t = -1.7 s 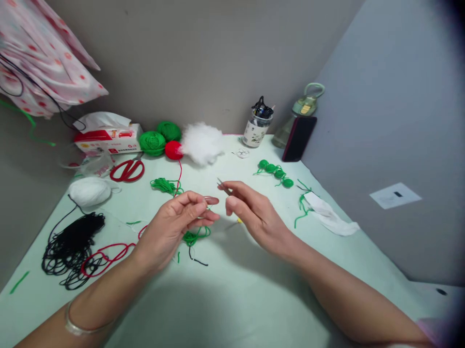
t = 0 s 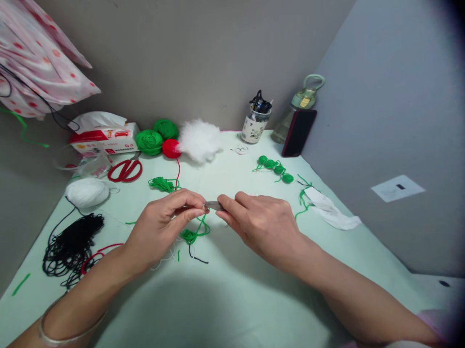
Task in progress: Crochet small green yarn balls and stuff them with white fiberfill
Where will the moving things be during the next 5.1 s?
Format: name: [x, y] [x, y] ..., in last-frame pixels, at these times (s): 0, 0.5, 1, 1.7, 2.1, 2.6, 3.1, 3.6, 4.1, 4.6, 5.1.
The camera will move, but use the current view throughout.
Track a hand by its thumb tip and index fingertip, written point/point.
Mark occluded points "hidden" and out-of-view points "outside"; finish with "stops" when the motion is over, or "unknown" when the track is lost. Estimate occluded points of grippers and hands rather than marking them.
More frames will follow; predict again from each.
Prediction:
orange thread snips: [216, 205] [217, 206] [230, 200] [262, 155] [242, 178] [254, 193] stops
yellow crochet hook: [230, 223] [230, 223] [230, 223] [230, 223] [230, 223] [239, 242] hidden hidden hidden hidden hidden
small metal wire ring: [206, 207] [206, 207] [205, 203] [200, 200] [201, 203] [205, 219] [219, 305] [220, 321] [226, 325] [225, 315] [224, 341]
left hand: [204, 207]/[206, 213] [203, 209]/[209, 216] [202, 202]/[202, 207] [200, 195]/[198, 203] [200, 201]/[198, 209] [205, 216]/[202, 219] [220, 306]/[215, 303] [221, 324]/[215, 328] [229, 316]/[232, 323] [230, 309]/[228, 313] [236, 321]/[235, 334]
right hand: [217, 211]/[227, 207] [219, 211]/[217, 210] [221, 204]/[220, 198] [256, 161]/[254, 160] [248, 181]/[244, 175] [252, 227]/[244, 232] [333, 297]/[293, 288] [338, 344]/outside [258, 332]/[245, 328] outside/[249, 342] outside

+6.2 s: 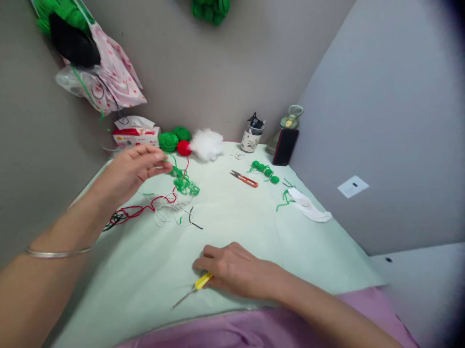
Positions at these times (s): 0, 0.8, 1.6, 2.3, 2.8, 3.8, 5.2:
yellow crochet hook: [204, 280] [229, 193] [236, 207] [242, 204] [247, 204] [259, 214] [281, 213]
green working yarn: [179, 175] [206, 194] [217, 211] [221, 212] [222, 204] [225, 209] [218, 207]
left hand: [168, 155]/[166, 158] [208, 192]/[206, 197] [219, 213]/[219, 212] [219, 206]/[223, 182] [222, 200]/[227, 197] [232, 214]/[229, 201] [227, 212]/[224, 197]
right hand: [204, 282]/[201, 276] [210, 199]/[208, 198] [219, 220]/[225, 221] [223, 215]/[228, 217] [225, 212]/[228, 215] [231, 208]/[234, 211] [274, 202]/[250, 211]

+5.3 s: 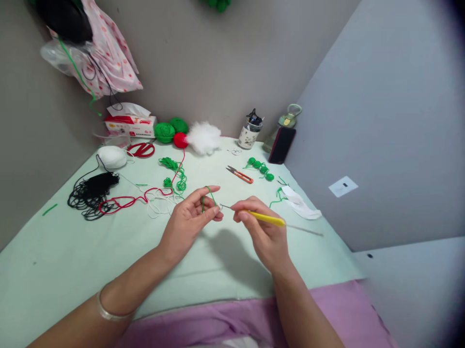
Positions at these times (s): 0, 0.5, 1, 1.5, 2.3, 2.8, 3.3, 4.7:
yellow crochet hook: [266, 218] [267, 233] [276, 211] [238, 257] [270, 220] [241, 262] [244, 260] [273, 223]
green working yarn: [214, 199] [219, 211] [225, 217] [225, 212] [227, 217] [227, 215] [227, 212] [230, 222]
small metal wire ring: [220, 208] [224, 221] [226, 225] [227, 225] [229, 224] hidden hidden [231, 231]
left hand: [222, 206]/[220, 189] [229, 216]/[232, 202] [230, 222]/[230, 209] [229, 214]/[230, 198] [233, 220]/[235, 202] [229, 215]/[231, 200] [231, 219]/[230, 196] [233, 228]/[238, 212]
right hand: [240, 211]/[232, 210] [233, 225]/[226, 221] [252, 210]/[242, 220] [229, 231]/[217, 223] [248, 216]/[238, 216] [233, 234]/[217, 230] [234, 229]/[221, 220] [249, 220]/[239, 218]

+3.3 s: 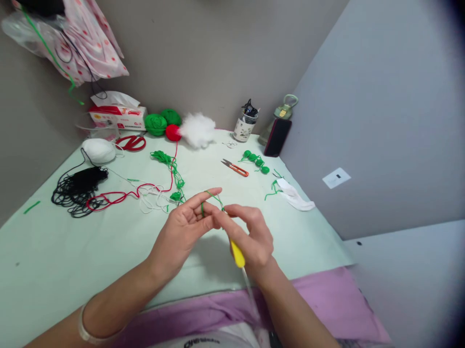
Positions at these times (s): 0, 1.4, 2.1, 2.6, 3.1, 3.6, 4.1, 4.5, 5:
yellow crochet hook: [238, 253] [267, 215] [274, 223] [249, 251] [270, 212] [256, 260] [267, 218] [268, 205] [270, 232]
green working yarn: [221, 205] [224, 215] [219, 210] [221, 209] [224, 214] [222, 214] [226, 217] [227, 219] [223, 215]
left hand: [225, 212]/[223, 189] [227, 221]/[232, 204] [223, 213]/[224, 196] [228, 216]/[229, 196] [225, 215]/[230, 200] [223, 211]/[224, 192] [225, 216]/[224, 195] [224, 213]/[228, 198] [223, 211]/[224, 195]
right hand: [228, 222]/[214, 213] [243, 212]/[232, 211] [245, 217]/[234, 213] [228, 226]/[217, 217] [249, 211]/[238, 212] [230, 229]/[216, 225] [242, 216]/[232, 213] [251, 208]/[239, 211] [240, 224]/[229, 216]

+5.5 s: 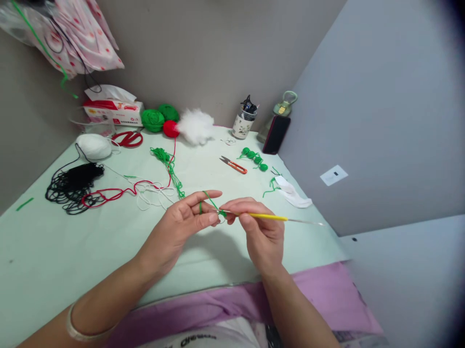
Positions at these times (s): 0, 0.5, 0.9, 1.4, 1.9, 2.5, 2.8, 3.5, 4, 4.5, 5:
yellow crochet hook: [266, 217] [229, 262] [272, 214] [266, 221] [263, 210] [255, 260] [268, 206] [266, 220] [261, 218] [241, 265] [251, 242]
green working yarn: [222, 214] [218, 211] [217, 213] [219, 207] [221, 212] [218, 212] [223, 214] [219, 208] [226, 217] [220, 212] [216, 205]
right hand: [240, 214]/[230, 211] [223, 229]/[201, 229] [248, 209]/[235, 209] [238, 214]/[229, 207] [239, 208]/[230, 207] [227, 232]/[217, 224] [249, 208]/[239, 208] [238, 213]/[229, 208] [238, 213]/[230, 210] [224, 232]/[211, 228] [228, 219]/[218, 214]

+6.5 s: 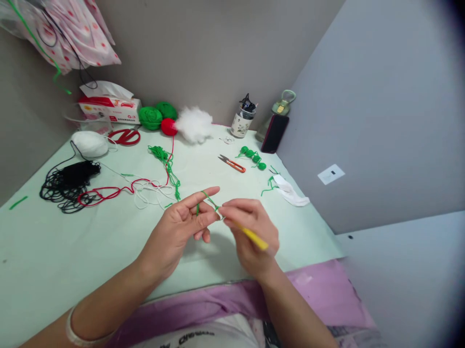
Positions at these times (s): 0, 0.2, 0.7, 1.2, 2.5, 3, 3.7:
yellow crochet hook: [254, 238] [257, 236] [261, 210] [265, 240] [266, 203] [265, 201] [234, 259]
green working yarn: [217, 209] [222, 215] [222, 219] [219, 216] [220, 217] [224, 215] [220, 208]
left hand: [221, 210]/[221, 189] [223, 211]/[226, 193] [221, 215]/[228, 198] [219, 211]/[219, 193] [218, 211]/[223, 196] [223, 212]/[223, 188] [222, 208]/[223, 189]
right hand: [229, 218]/[217, 211] [229, 221]/[220, 210] [242, 210]/[233, 210] [235, 225]/[223, 216] [249, 203]/[237, 205] [248, 201]/[237, 203] [226, 226]/[211, 225]

